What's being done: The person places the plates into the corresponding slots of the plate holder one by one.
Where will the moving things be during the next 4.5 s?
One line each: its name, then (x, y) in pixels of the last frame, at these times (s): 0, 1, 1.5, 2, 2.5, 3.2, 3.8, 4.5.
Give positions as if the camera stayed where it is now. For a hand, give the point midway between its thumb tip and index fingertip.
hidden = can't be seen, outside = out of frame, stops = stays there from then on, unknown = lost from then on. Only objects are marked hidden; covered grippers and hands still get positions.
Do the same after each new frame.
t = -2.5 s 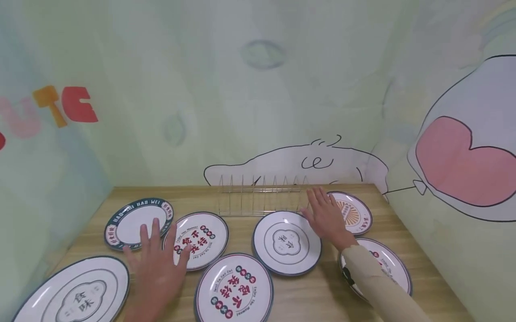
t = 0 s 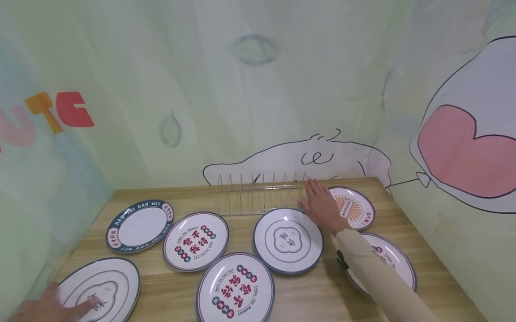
white plate with black flower outline: (94, 300) hidden hidden hidden (129, 268) (181, 240) (199, 225) (214, 215)

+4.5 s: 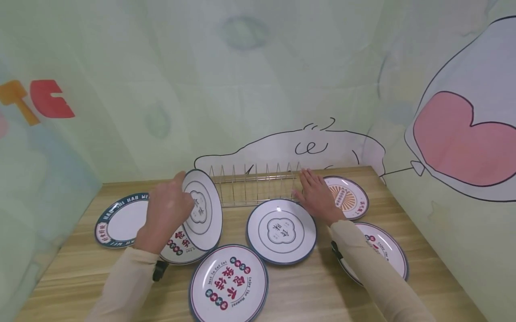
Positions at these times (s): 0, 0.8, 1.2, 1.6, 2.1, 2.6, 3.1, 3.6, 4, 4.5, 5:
white plate with black flower outline: (201, 209) (205, 201) (207, 196) (210, 193) (211, 191) (212, 192) (212, 193) (213, 191) (212, 188) (211, 188) (213, 184)
left hand: (174, 183) (181, 174) (187, 171) (190, 166) (193, 164) (196, 166) (196, 170) (198, 169) (198, 164) (197, 161) (197, 157)

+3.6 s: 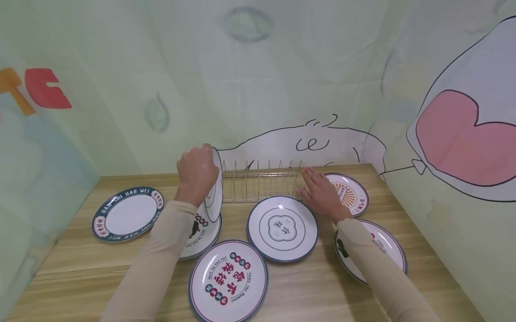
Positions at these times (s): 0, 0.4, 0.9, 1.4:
left hand: (199, 163) (198, 158) (197, 156) (198, 151)

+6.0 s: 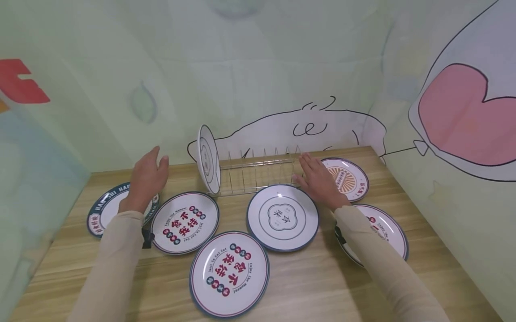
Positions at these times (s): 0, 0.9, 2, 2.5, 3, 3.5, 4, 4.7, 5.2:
plate with teal lettered rim: (114, 209) (114, 209) (114, 209) (114, 209) (126, 210) (125, 210) (121, 207) (111, 203) (105, 198)
left hand: (154, 151) (120, 181) (99, 209) (96, 212) (93, 213) (95, 212) (87, 204) (69, 191) (67, 182)

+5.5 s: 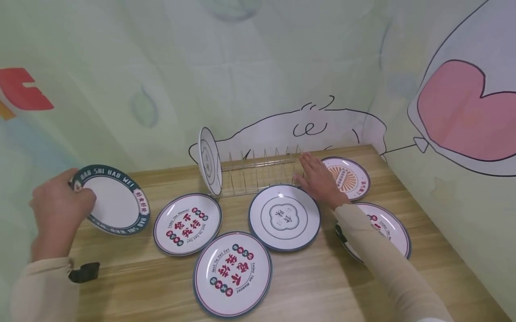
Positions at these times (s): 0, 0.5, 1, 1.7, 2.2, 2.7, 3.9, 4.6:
plate with teal lettered rim: (110, 199) (125, 210) (145, 222) (198, 222) (212, 211) (217, 202) (224, 203) (224, 200)
left hand: (71, 181) (86, 180) (116, 189) (181, 187) (200, 178) (205, 170) (217, 164) (219, 159)

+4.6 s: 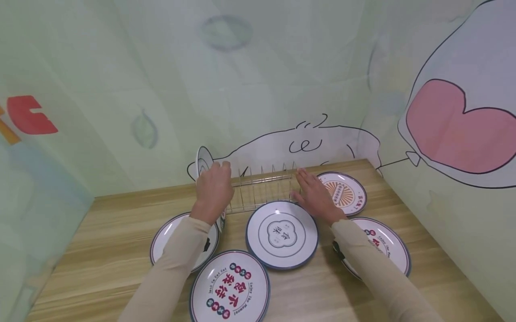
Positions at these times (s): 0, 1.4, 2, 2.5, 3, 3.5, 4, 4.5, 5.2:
plate with teal lettered rim: (222, 218) (225, 206) (227, 200) (227, 194) (226, 187) (220, 180) stops
left hand: (217, 177) (217, 164) (214, 162) (211, 159) (210, 162) (191, 159) (169, 172) (152, 197) (150, 220)

